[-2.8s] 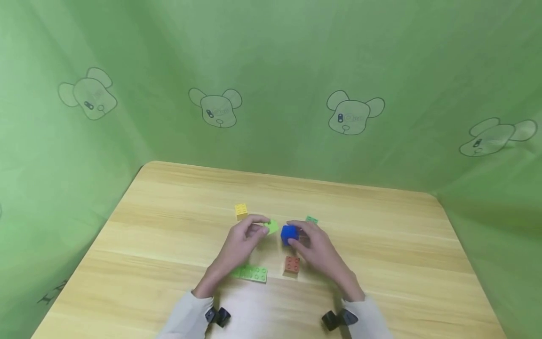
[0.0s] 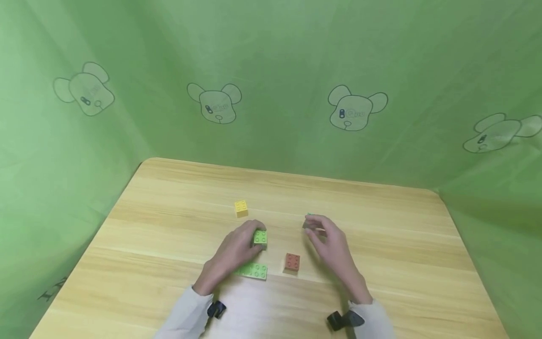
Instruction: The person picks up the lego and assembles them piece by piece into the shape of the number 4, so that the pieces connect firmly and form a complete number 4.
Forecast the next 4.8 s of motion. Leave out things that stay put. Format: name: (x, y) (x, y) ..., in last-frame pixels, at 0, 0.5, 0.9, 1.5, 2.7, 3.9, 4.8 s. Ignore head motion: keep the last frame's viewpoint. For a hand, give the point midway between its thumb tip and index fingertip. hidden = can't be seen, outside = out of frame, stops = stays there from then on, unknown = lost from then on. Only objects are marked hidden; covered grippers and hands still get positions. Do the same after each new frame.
yellow brick: (241, 208) (241, 205) (240, 203) (247, 215) (282, 248) (286, 252) (279, 257)
dark green brick: (307, 224) (310, 221) (311, 221) (312, 226) (291, 227) (290, 232) (283, 236)
left hand: (278, 238) (268, 214) (260, 211) (261, 209) (292, 230) (296, 231) (295, 234)
right hand: (320, 223) (316, 228) (317, 230) (327, 223) (305, 226) (300, 237) (294, 241)

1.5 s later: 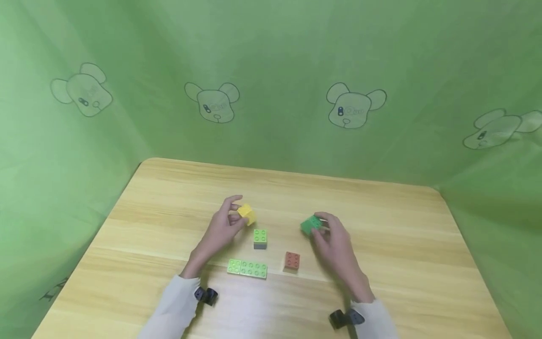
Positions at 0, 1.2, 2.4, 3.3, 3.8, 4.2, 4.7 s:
yellow brick: (246, 214) (281, 247) (285, 251) (278, 256) (273, 254) (249, 255) (237, 263)
dark green brick: (311, 225) (289, 226) (289, 232) (282, 235) (275, 232) (250, 232) (239, 241)
left hand: (260, 208) (291, 229) (295, 230) (294, 233) (287, 231) (263, 233) (252, 241)
right hand: (326, 222) (304, 225) (300, 236) (293, 240) (291, 239) (278, 250) (268, 266)

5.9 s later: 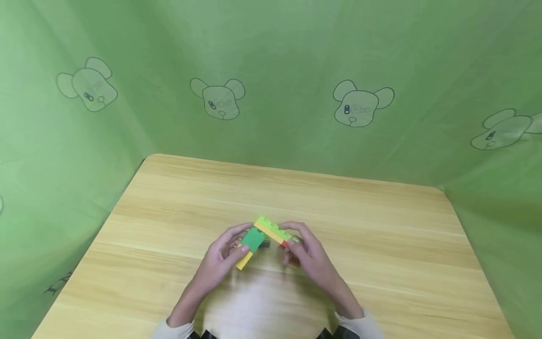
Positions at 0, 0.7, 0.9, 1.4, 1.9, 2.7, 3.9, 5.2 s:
yellow brick: (244, 260) (250, 265) (249, 272) (249, 272) (237, 267) (237, 262) (243, 277) (246, 282)
dark green brick: (252, 240) (257, 245) (250, 249) (251, 249) (242, 249) (242, 244) (243, 254) (249, 258)
long lime plate with yellow and red underside: (274, 233) (278, 239) (274, 243) (275, 243) (258, 234) (255, 228) (261, 238) (270, 246)
brown and yellow brick stack: (292, 261) (292, 261) (292, 261) (292, 261) (292, 261) (293, 254) (299, 222) (290, 227)
left hand: (263, 234) (272, 231) (276, 230) (277, 234) (260, 226) (256, 220) (274, 237) (282, 244)
right hand: (296, 232) (289, 237) (286, 240) (287, 240) (301, 238) (303, 249) (317, 214) (298, 233)

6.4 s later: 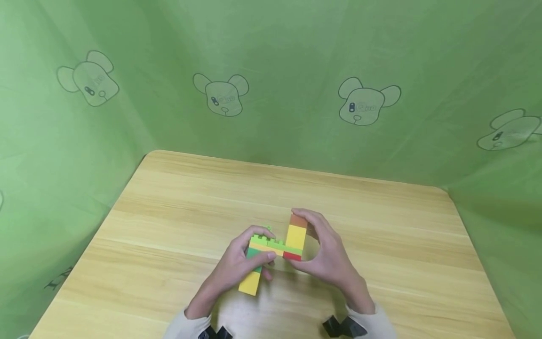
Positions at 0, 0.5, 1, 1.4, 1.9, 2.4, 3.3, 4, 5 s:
small lime green brick: (269, 229) (269, 229) (269, 229) (269, 229) (265, 230) (264, 221) (260, 208) (265, 212) (273, 216)
blue brick: (262, 242) (262, 242) (262, 242) (262, 242) (263, 239) (264, 235) (259, 223) (263, 228) (269, 234)
yellow brick: (249, 283) (254, 285) (257, 276) (262, 273) (263, 273) (263, 273) (261, 285) (260, 290) (259, 291)
dark green brick: (253, 258) (258, 259) (264, 255) (268, 251) (269, 253) (269, 253) (265, 262) (264, 266) (262, 273)
long lime plate with yellow and red underside: (276, 248) (280, 248) (286, 243) (290, 241) (291, 241) (291, 242) (287, 248) (285, 252) (284, 255)
brown and yellow brick stack: (296, 232) (300, 230) (308, 230) (313, 228) (313, 228) (313, 229) (307, 234) (305, 235) (303, 238)
left hand: (289, 245) (291, 245) (278, 227) (272, 225) (280, 229) (276, 219) (269, 206) (273, 211) (284, 232)
right hand: (303, 234) (304, 232) (311, 230) (316, 228) (317, 229) (317, 229) (312, 234) (309, 236) (307, 238)

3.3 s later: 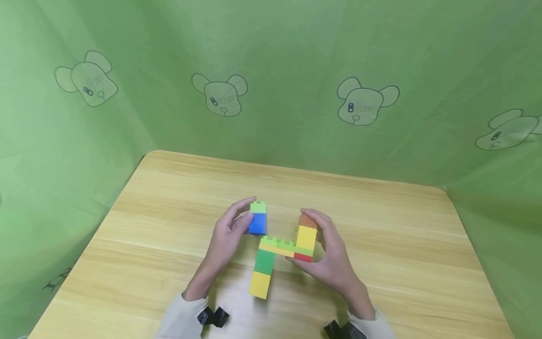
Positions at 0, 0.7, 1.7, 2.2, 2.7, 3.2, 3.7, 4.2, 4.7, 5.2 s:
small lime green brick: (258, 207) (264, 212) (271, 217) (270, 217) (271, 219) (272, 217) (275, 215) (273, 211) (286, 201) (289, 204)
blue brick: (258, 223) (262, 229) (268, 234) (268, 235) (268, 236) (270, 235) (273, 234) (272, 229) (284, 218) (286, 218)
yellow brick: (260, 285) (259, 290) (258, 292) (258, 291) (260, 293) (262, 291) (265, 290) (268, 286) (274, 269) (278, 269)
dark green brick: (264, 262) (263, 266) (261, 273) (262, 271) (263, 273) (265, 270) (268, 269) (270, 264) (279, 251) (282, 251)
long lime plate with yellow and red underside: (286, 249) (284, 252) (283, 255) (283, 254) (285, 256) (286, 254) (289, 253) (289, 248) (296, 237) (293, 237)
brown and yellow brick stack: (307, 234) (305, 235) (303, 238) (303, 237) (304, 238) (306, 235) (309, 235) (308, 227) (316, 219) (308, 220)
left hand: (268, 206) (272, 211) (283, 232) (282, 231) (283, 232) (285, 230) (288, 229) (287, 224) (293, 222) (297, 227)
right hand: (311, 234) (309, 236) (306, 238) (306, 238) (307, 239) (307, 236) (309, 236) (329, 218) (327, 216) (324, 214)

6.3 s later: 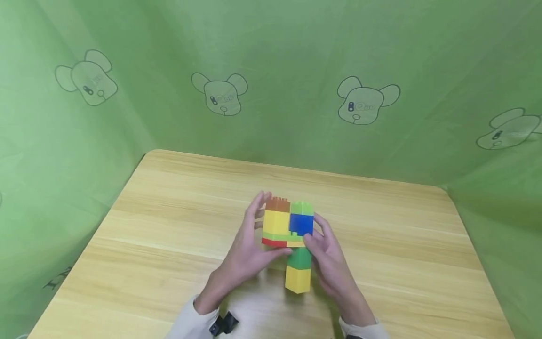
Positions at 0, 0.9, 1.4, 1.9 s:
small lime green brick: (302, 208) (298, 211) (295, 216) (293, 221)
blue brick: (302, 224) (298, 225) (294, 229) (293, 233)
brown and yellow brick stack: (277, 217) (270, 219) (269, 221) (268, 224)
right hand: (318, 222) (313, 221) (309, 226) (306, 232)

